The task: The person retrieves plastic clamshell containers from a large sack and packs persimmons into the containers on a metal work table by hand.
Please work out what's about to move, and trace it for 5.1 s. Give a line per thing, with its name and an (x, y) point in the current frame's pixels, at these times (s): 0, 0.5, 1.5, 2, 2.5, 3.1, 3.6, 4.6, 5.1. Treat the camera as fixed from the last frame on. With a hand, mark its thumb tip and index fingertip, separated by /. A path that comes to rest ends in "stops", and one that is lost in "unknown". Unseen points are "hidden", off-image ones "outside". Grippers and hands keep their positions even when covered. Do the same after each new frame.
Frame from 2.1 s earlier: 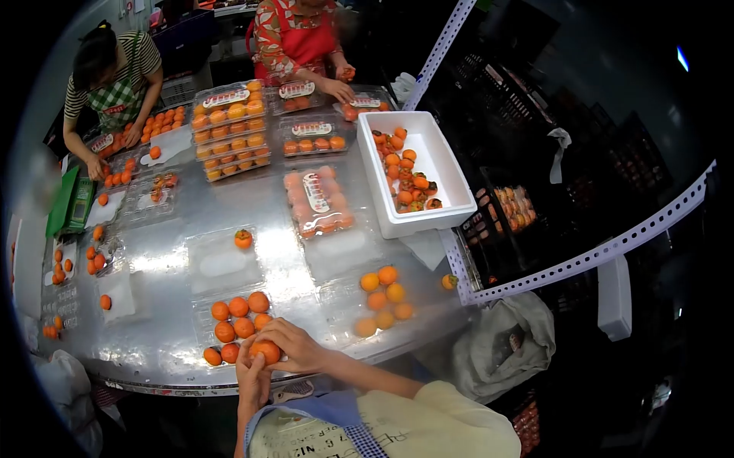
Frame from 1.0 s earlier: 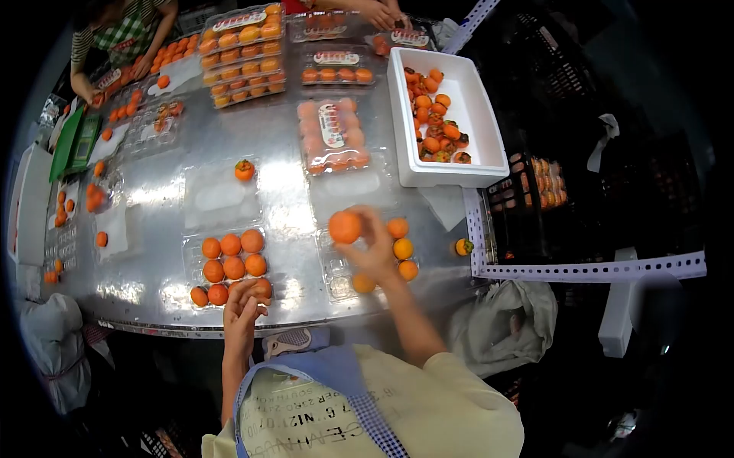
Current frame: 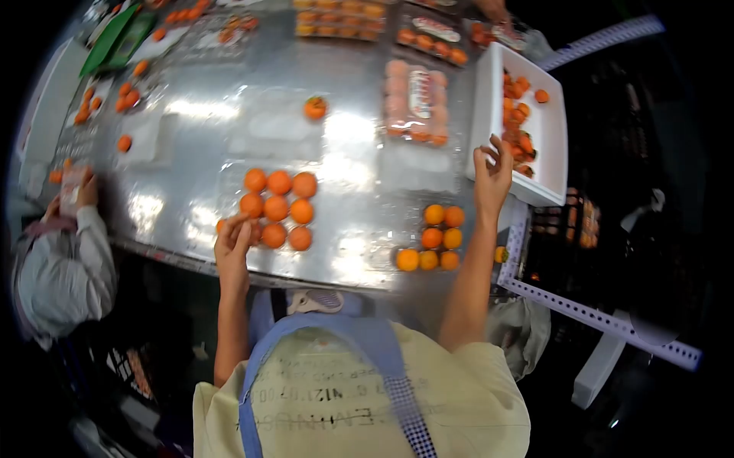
orange persimmon: (304, 184) (304, 184) (313, 193) (317, 192) (266, 207) (264, 211) (261, 211) (256, 213) (273, 207)
left hand: (246, 225)/(247, 215) (213, 208)/(217, 201) (213, 210)/(210, 195) (217, 198)/(219, 185) (245, 212)/(257, 193) (254, 224)/(250, 193) (253, 232)/(251, 191) (256, 230)/(244, 194) (259, 230)/(249, 187)
right hand: (476, 153)/(492, 139) (318, 214)/(317, 209) (305, 203)/(312, 179) (307, 200)/(316, 178) (265, 225)/(270, 188) (255, 220)/(260, 194) (255, 216)/(269, 193) (261, 209)/(259, 194) (261, 210)/(263, 198)

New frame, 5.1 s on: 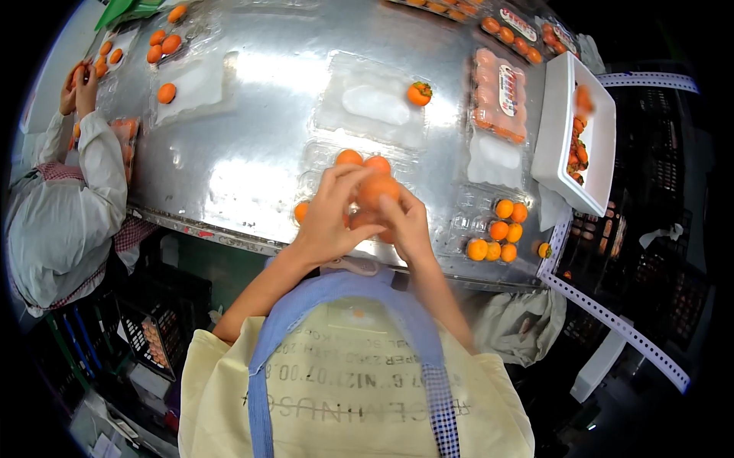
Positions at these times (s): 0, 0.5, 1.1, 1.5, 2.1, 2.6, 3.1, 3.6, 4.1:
orange persimmon: (378, 192) (606, 157) hidden hidden hidden hidden hidden hidden hidden
orange persimmon: (377, 166) (377, 166) (376, 167) (376, 168) (368, 186) (361, 190) (356, 191) (352, 192) (369, 189)
left hand: (375, 221)/(372, 173) (322, 181)/(316, 159) (307, 183)/(303, 165) (317, 187)/(316, 172) (353, 186)/(367, 173) (362, 214)/(357, 169) (357, 209)/(356, 170) (357, 208)/(355, 172) (359, 209)/(354, 166)
right hand: (377, 199)/(370, 182) (617, 171)/(587, 152) (378, 176)/(385, 154) (377, 180)/(384, 158) (372, 209)/(385, 169) (376, 195)/(372, 172) (354, 206)/(366, 172) (361, 203)/(364, 171) (371, 201)/(369, 171)

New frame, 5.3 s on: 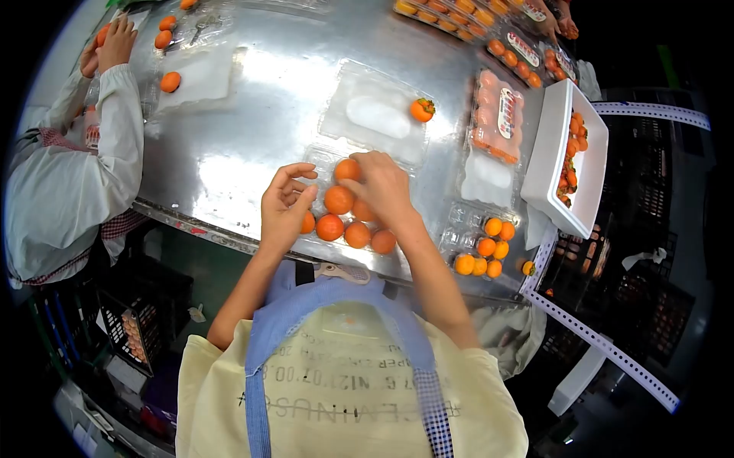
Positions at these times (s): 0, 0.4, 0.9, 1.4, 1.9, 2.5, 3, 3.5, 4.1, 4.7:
orange persimmon: (347, 172) (348, 172) (346, 192) (341, 195) (385, 188) (386, 186) (385, 187) (379, 186) (404, 185) (583, 176)
left hand: (316, 189)/(311, 168) (318, 189)/(314, 170) (349, 212)/(346, 174) (344, 213)/(341, 172) outside outside outside outside (302, 176)/(318, 166) (291, 175)/(300, 169)
right hand: (348, 183)/(358, 163) (347, 178)/(358, 165) (367, 188)/(350, 181) (349, 199)/(346, 180) (390, 189)/(384, 177) (389, 188)/(385, 175) (387, 191)/(385, 176) (384, 189)/(380, 175) (421, 185)/(405, 172) (477, 180)/(479, 166)

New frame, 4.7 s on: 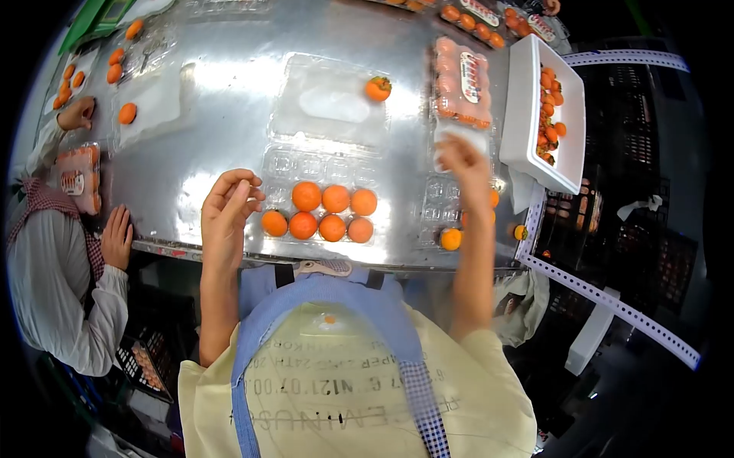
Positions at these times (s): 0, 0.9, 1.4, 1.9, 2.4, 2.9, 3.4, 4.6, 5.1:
orange persimmon: (364, 202) (369, 198) (338, 213) (331, 210) (321, 208) (330, 205) (331, 210) hidden hidden
left hand: (243, 184)/(252, 175) (310, 209)/(309, 186) (344, 237)/(340, 194) (339, 235)/(335, 189) (324, 229)/(328, 183) (337, 228)/(330, 183) (331, 225)/(333, 180) (310, 243)/(305, 222) (319, 262)/(310, 242)
right hand: (443, 151)/(444, 137) (370, 212)/(372, 185) (349, 224)/(342, 191) (354, 209)/(338, 193) (321, 230)/(330, 187) (336, 217)/(332, 187) (346, 214)/(329, 192) (543, 141)/(535, 127) (347, 212)/(349, 189)

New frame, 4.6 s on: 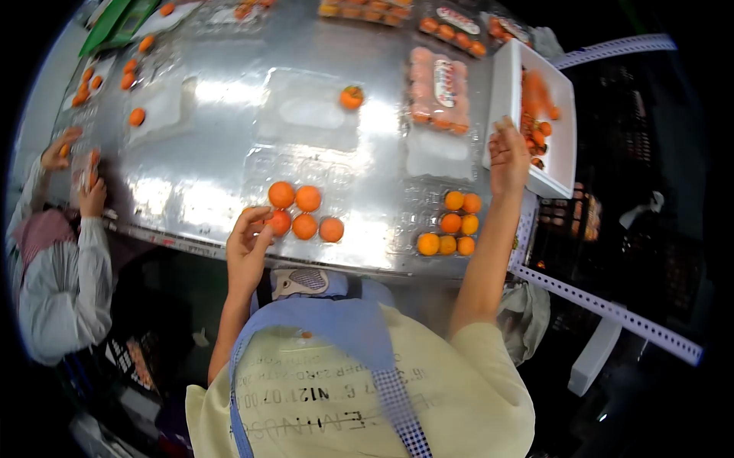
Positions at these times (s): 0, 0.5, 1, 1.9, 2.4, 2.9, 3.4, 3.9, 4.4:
orange persimmon: (307, 198) (308, 198) (306, 198) (280, 205) (185, 175) (298, 217) hidden hidden hidden
orange persimmon: (281, 195) (281, 195) (281, 195) (281, 195) (281, 195) (281, 195) (281, 195) (274, 194) (227, 177)
left hand: (271, 229)/(267, 211) (279, 249)/(274, 231) (257, 219)/(261, 204) (275, 222)/(271, 187) (156, 173)/(177, 154) (281, 214)/(285, 191) (229, 192)/(230, 179) (230, 199)/(233, 192) (230, 202)/(217, 168)
right hand: (510, 130)/(503, 119) (313, 208)/(315, 186) (303, 207)/(306, 188) (281, 228)/(291, 192) (281, 215)/(283, 197) (309, 183)/(285, 190) (432, 131)/(427, 124) (276, 208)/(272, 180) (233, 179)/(233, 172)

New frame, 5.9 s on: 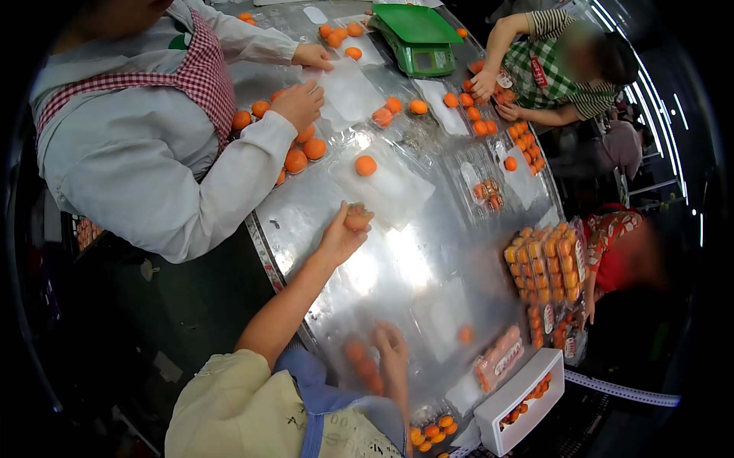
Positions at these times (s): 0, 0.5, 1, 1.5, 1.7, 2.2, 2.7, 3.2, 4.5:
orange persimmon: (358, 216) (365, 226) (437, 382) (534, 433) (534, 433) hidden hidden hidden hidden
left hand: (343, 199)/(362, 209) (354, 211)/(375, 224) (406, 382)/(426, 358) (384, 352)/(389, 343) (370, 352)/(372, 344) (379, 367)/(381, 361) (401, 415)/(423, 399) (391, 406)/(412, 390) (389, 368)/(400, 357)
right hand: (378, 331)/(376, 322) (375, 335)/(373, 327) (433, 366)/(419, 361) (463, 405)/(463, 396) (388, 405)/(405, 397) (387, 404)/(404, 397) (401, 412)/(411, 395) (395, 403)/(415, 391) (513, 427)/(513, 417)

